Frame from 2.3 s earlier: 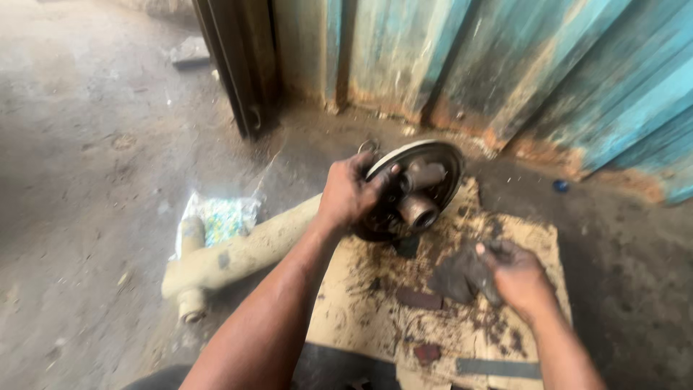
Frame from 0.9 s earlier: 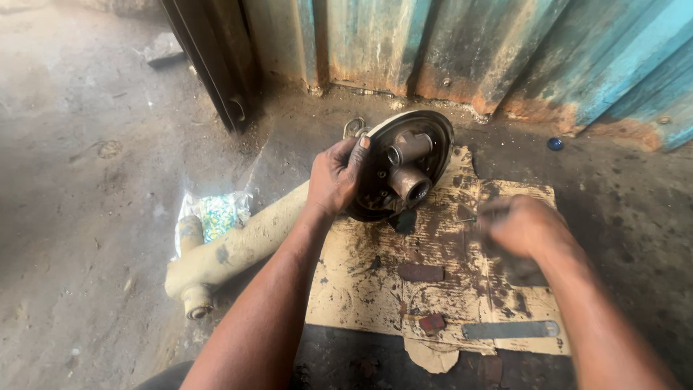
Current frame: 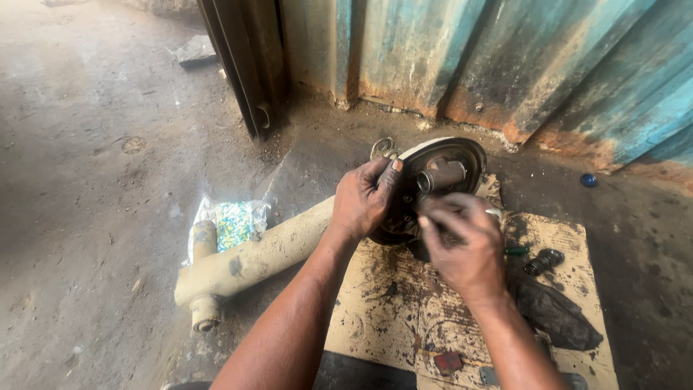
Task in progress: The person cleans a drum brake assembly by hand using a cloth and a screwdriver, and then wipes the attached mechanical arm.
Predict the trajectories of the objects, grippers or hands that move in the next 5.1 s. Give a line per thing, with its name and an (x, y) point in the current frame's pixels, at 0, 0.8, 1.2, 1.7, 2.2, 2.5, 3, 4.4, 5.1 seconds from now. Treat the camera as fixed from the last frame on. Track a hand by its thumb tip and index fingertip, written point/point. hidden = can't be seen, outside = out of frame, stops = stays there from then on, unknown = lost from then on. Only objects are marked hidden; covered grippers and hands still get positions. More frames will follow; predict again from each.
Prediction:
right hand: (421, 228)/(429, 217) (456, 194)/(455, 197) (457, 202)/(449, 208) (440, 190)/(440, 190) (432, 207)/(443, 200) (456, 198)/(455, 204) (451, 198)/(444, 202) (433, 205)/(438, 209) (428, 202)/(437, 200)

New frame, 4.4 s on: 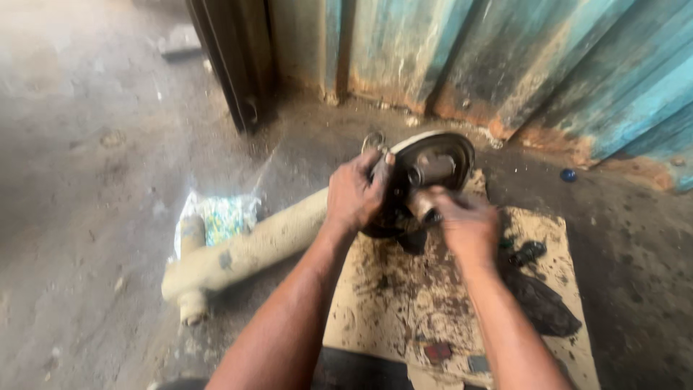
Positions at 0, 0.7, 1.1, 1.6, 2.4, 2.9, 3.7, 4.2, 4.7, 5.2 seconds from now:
brown sandpaper piece with blue backing: hidden hidden hidden hidden hidden hidden hidden (460, 225) (456, 208) (467, 196)
left hand: (389, 152)/(380, 161) (390, 154)/(381, 164) (389, 153)/(382, 162) (395, 156)/(387, 163) (392, 154)/(385, 161) (393, 153)/(381, 167) (394, 151)/(385, 159) (403, 146)/(395, 121) (441, 220)/(436, 201) (439, 212)/(435, 195)
right hand: (429, 194)/(433, 199) (424, 191)/(432, 190) (420, 189)/(432, 185) (409, 207)/(412, 198) (416, 203)/(425, 196) (430, 192)/(438, 194) (430, 189)/(434, 190) (484, 206)/(468, 203) (490, 188)/(479, 171) (471, 207)/(472, 176)

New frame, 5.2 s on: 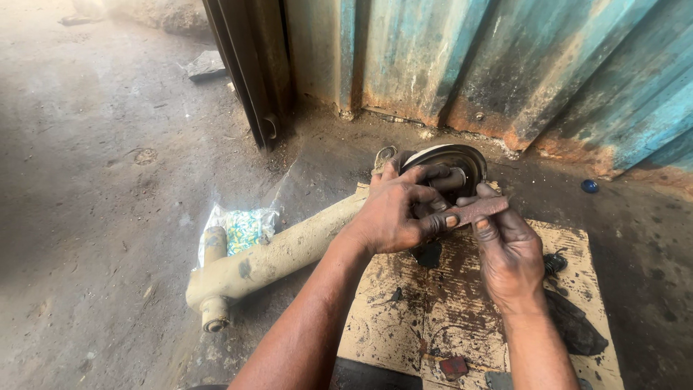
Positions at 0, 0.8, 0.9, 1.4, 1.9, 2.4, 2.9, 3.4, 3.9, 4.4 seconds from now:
brown sandpaper piece with blue backing: (474, 211) (472, 211) (473, 210) (439, 215) (449, 211) hidden hidden hidden (443, 228) (438, 228)
left hand: (447, 228)/(443, 210) (444, 219)/(445, 200) (441, 215)/(443, 198) (414, 190)/(427, 179) (409, 191)/(427, 176) (402, 196)/(424, 178) (401, 194)/(417, 164) (406, 188)/(418, 147) (404, 195)/(425, 149) (405, 198)/(423, 154)
right hand: (479, 222)/(479, 192) (466, 218)/(477, 201) (460, 223)/(468, 207) (446, 220)/(448, 204) (430, 213)/(445, 207) (439, 207)/(448, 208) (454, 204)/(449, 209) (440, 209)/(455, 204) (429, 230)/(444, 213) (430, 235)/(444, 213)

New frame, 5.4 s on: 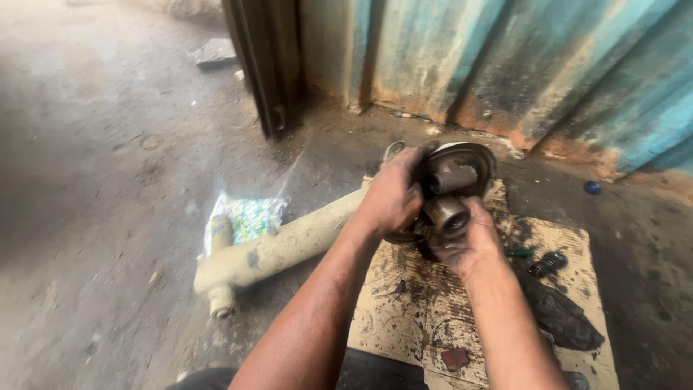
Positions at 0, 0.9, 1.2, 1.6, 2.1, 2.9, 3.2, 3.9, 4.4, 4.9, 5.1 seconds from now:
drum brake assembly with beige arm: (342, 216) (333, 213) (335, 215) (332, 223) (335, 224) (333, 219) (332, 224) (325, 216) (325, 213) (334, 216) (328, 222)
brown sandpaper piece with blue backing: (453, 237) (452, 228) (444, 206) (451, 205) hidden hidden (447, 242) (442, 214) (433, 201) (444, 213) (435, 214)
left hand: (408, 191)/(426, 145) (402, 187)/(423, 142) (402, 185)/(423, 141) (411, 183)/(424, 153) (407, 176)/(419, 154) (409, 185)/(423, 150) (411, 187)/(422, 156) (407, 177)/(419, 145) (416, 190)/(417, 152) (407, 178)/(415, 141) (410, 177)/(419, 144)
right hand: (458, 193)/(449, 200) (465, 196)/(448, 206) (433, 205)/(443, 197) (434, 207)/(444, 209) (443, 215)/(452, 217) (454, 205)/(447, 212) (452, 201)/(440, 207) (423, 213)/(440, 212) (418, 205)/(431, 195) (426, 223)/(437, 201) (420, 217)/(436, 198)

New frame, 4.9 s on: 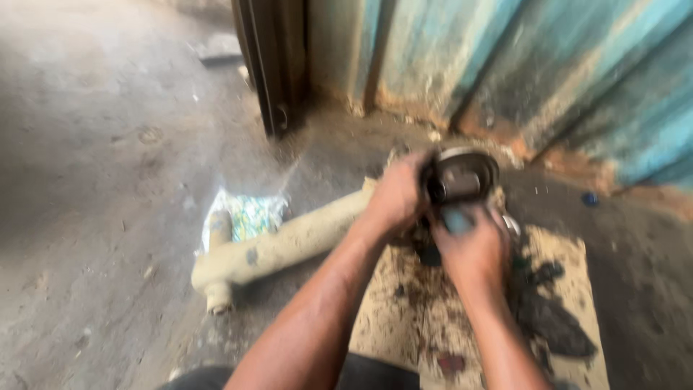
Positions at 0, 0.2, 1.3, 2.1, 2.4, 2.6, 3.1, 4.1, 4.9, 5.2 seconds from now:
brown sandpaper piece with blue backing: (456, 220) (447, 220) hidden (464, 242) (464, 247) (460, 240) (449, 223) (465, 243) (450, 229) (445, 223)
left hand: (421, 183)/(430, 146) (424, 183)/(434, 150) (428, 193)/(431, 162) (427, 183)/(433, 147) (425, 188)/(430, 150) (425, 191)/(432, 155) (423, 189)/(432, 156) (423, 184)/(432, 149) stops
right hand: (437, 228)/(449, 207) (431, 222)/(448, 204) (446, 212)/(458, 211) (462, 209)/(455, 210) (459, 213)/(454, 216) (456, 206)/(459, 213) (431, 224)/(463, 212) (463, 207)/(460, 223) (450, 211)/(455, 215) (424, 236)/(450, 209)

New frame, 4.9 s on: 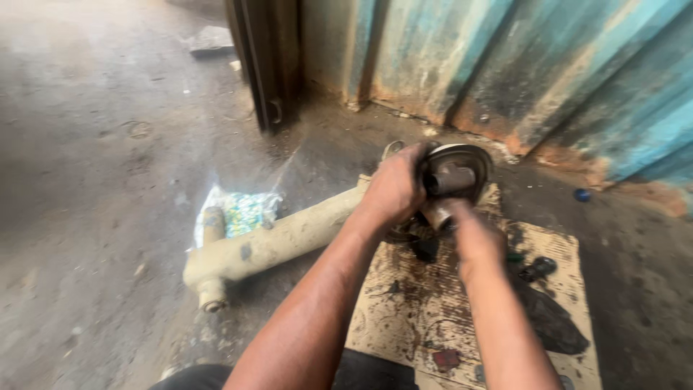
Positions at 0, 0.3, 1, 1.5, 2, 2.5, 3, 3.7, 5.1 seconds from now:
dark greasy cloth: (552, 322) (552, 322) (552, 322) (552, 322) (552, 322) (543, 311) (539, 306) (529, 232) (500, 217)
brown sandpaper piece with blue backing: (444, 219) (438, 213) (448, 225) (443, 211) (438, 215) (470, 203) (497, 311) stops
right hand: (443, 202)/(447, 206) (417, 226)/(443, 199) (444, 193)/(442, 195) (429, 215)/(449, 208) (423, 236)/(441, 205) (453, 211)/(468, 201) (523, 306)/(533, 290) (531, 217)/(521, 213) (463, 223)/(465, 221)

